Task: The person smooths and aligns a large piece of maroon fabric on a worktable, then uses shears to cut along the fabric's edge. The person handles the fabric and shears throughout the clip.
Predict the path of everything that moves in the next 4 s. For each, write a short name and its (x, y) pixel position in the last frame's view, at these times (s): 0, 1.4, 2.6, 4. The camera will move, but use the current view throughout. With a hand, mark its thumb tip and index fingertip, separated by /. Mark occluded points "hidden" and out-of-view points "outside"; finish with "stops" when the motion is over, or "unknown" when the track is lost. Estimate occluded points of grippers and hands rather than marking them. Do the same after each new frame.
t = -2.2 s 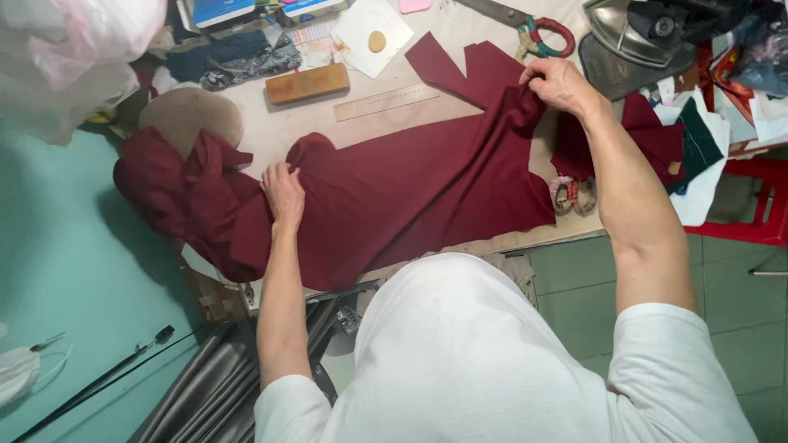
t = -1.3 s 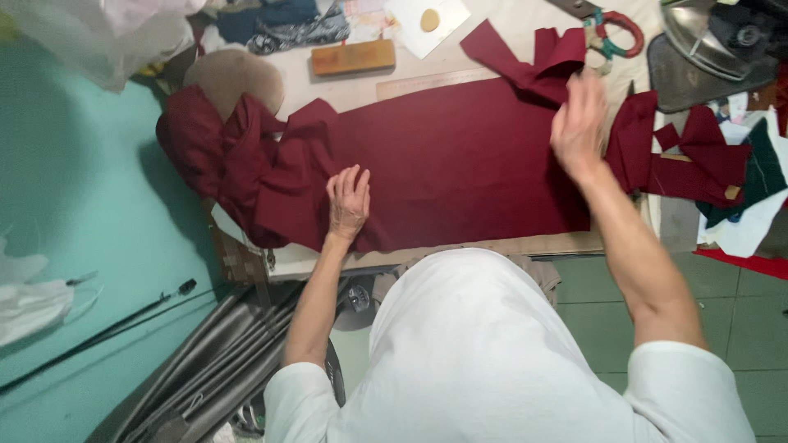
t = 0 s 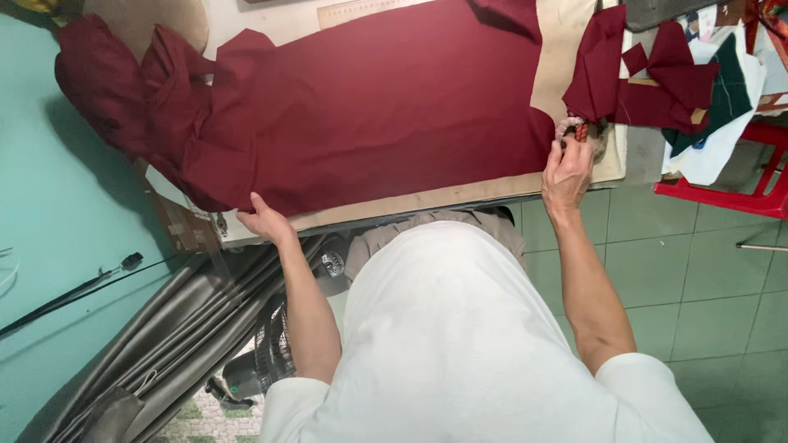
cut maroon fabric panel: (596, 68) (601, 59) (417, 149) (439, 140)
left hand: (253, 194)/(233, 205) (249, 195)/(219, 191) (345, 168)/(328, 153) (409, 172)/(403, 154)
right hand: (558, 141)/(565, 138) (587, 90)/(622, 68) (428, 161)/(426, 156) (413, 151)/(411, 158)

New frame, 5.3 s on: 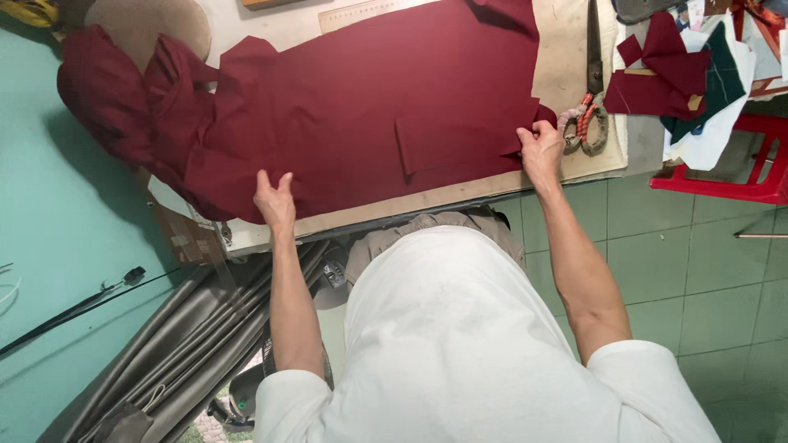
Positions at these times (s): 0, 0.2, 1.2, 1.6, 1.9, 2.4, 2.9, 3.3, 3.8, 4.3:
large maroon fabric: (326, 108) (326, 108) (326, 108) (320, 101) (324, 87) stops
cut maroon fabric panel: (412, 154) (407, 150) (406, 156) (403, 153) (405, 149) (396, 153) (376, 149) (383, 160) (408, 136) (393, 135)
large shears with cloth-wrapped handles: (590, 101) (590, 101) (578, 107) (604, 74) stops
left hand: (289, 173)/(270, 169) (279, 178)/(260, 174) (256, 191)/(250, 186) (236, 215)/(220, 211) (261, 195)/(248, 196) (269, 188)/(258, 191) (237, 181)/(236, 173) (233, 171)/(229, 162) (258, 115)/(258, 117) (250, 175)/(254, 171)
right hand: (519, 128)/(529, 126) (527, 135)/(538, 133) (586, 113)/(585, 106) (607, 109)/(615, 95) (544, 140)/(546, 138) (529, 136)/(536, 137) (486, 166)/(507, 137) (533, 145)/(525, 139) (531, 88)/(533, 86) (543, 134)/(531, 123)

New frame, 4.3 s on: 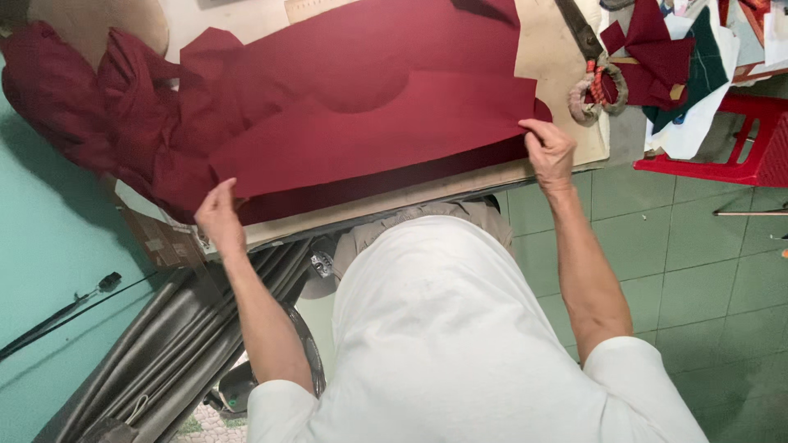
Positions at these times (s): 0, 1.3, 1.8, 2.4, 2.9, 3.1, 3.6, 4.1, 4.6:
large maroon fabric: (308, 76) (308, 76) (308, 76) (308, 76) (308, 76) (308, 76) (308, 76) (308, 76) (287, 125)
cut maroon fabric panel: (376, 138) (462, 89) (321, 117) (310, 158) (363, 130) (377, 155) (379, 152) (380, 156) (371, 159)
left hand: (228, 183)/(232, 179) (441, 128)/(423, 114) (242, 158)/(244, 157) (200, 189)/(176, 184) (222, 178)/(212, 188) (255, 183)/(242, 184) (263, 193)/(249, 187) (259, 194)/(249, 193) (214, 230)/(203, 225)
right hand: (528, 133)/(516, 122) (484, 154)/(480, 153) (457, 117)/(449, 116) (410, 130)/(422, 126) (537, 87)/(541, 95) (515, 124)/(525, 121) (509, 126)/(516, 126) (505, 134)/(511, 135) (536, 117)/(547, 116)

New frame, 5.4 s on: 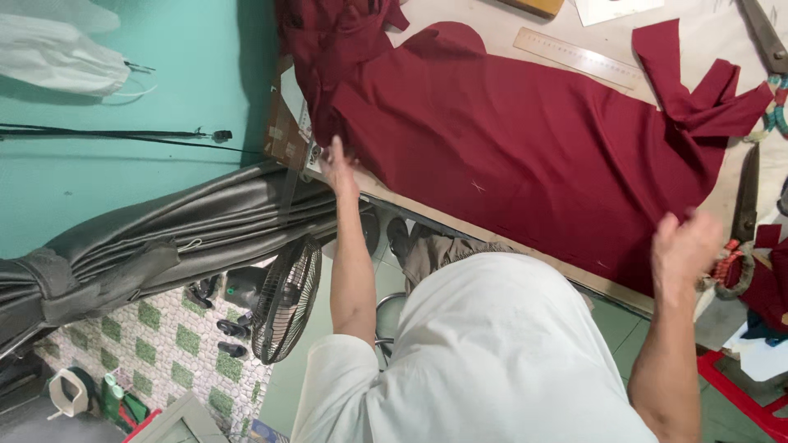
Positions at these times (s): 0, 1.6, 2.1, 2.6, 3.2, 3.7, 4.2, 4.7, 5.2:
large maroon fabric: (474, 129) (380, 70) (429, 101) (474, 119) (468, 127) (469, 129) (484, 125) (479, 119) (488, 115)
cut maroon fabric panel: (505, 187) (457, 143) (482, 168) (502, 178) (497, 189) (501, 192) (507, 189) stops
left hand: (336, 142)/(332, 145) (267, 93)/(233, 92) (355, 139)/(350, 139) (340, 134)/(319, 127) (332, 139)/(317, 129) (326, 137)/(309, 122) (383, 61)/(376, 36) (396, 51)/(392, 49) (391, 115)/(387, 91)
right hand: (673, 217)/(686, 218) (383, 28)/(385, 31) (620, 262)/(632, 262) (633, 272)/(639, 282) (640, 275)/(649, 283) (679, 255)/(675, 260) (703, 193)/(708, 191) (689, 181)/(696, 185) (652, 176)/(676, 164)

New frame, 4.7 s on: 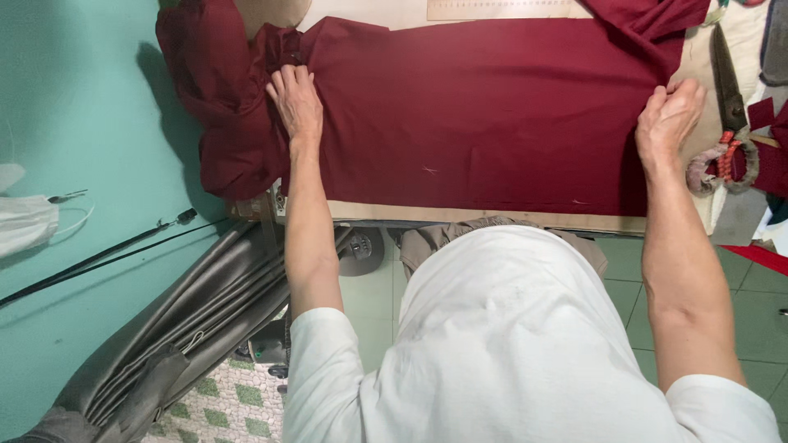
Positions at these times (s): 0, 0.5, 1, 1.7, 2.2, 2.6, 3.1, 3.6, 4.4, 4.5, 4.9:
left hand: (309, 75)/(304, 75) (332, 139)/(319, 117) (325, 164)/(313, 153) (333, 182)/(327, 186) (340, 178)/(326, 178) (338, 179)/(323, 177) (334, 182)/(320, 182) (345, 182)/(328, 182) (344, 186)/(339, 191) stops
right hand: (661, 89)/(670, 90) (619, 101)/(640, 80) (658, 149)/(670, 132) (630, 197)/(631, 198) (616, 188)/(622, 189) (615, 185)/(625, 186) (615, 184)/(624, 184) (622, 183)/(630, 184) (623, 185)/(632, 192) stops

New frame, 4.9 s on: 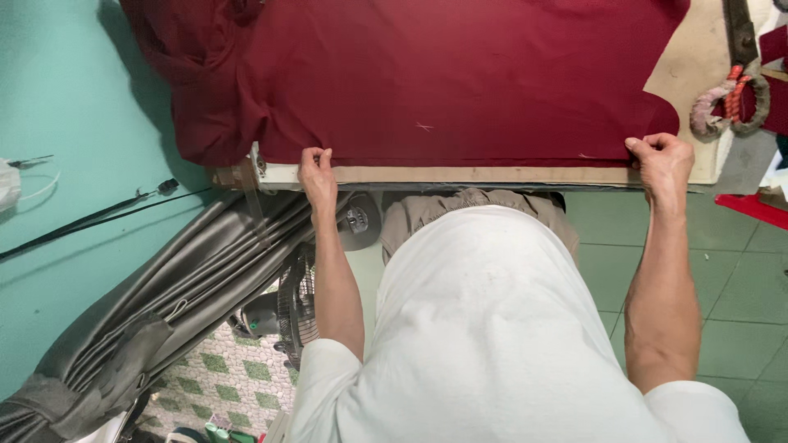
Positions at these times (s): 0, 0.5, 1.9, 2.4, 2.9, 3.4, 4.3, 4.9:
left hand: (327, 150)/(323, 153) (337, 150)/(324, 152) (338, 152)/(326, 153) (337, 153)/(325, 152) (445, 130)/(435, 105) (326, 134)/(307, 110) (314, 147)/(307, 138) (353, 153)/(359, 145)
right hand: (626, 138)/(637, 144) (628, 143)/(639, 143) (634, 143)/(639, 145) (634, 139)/(647, 142) (507, 129)/(525, 95) (507, 131)/(524, 95) (509, 130)/(523, 96) (572, 135)/(581, 120)

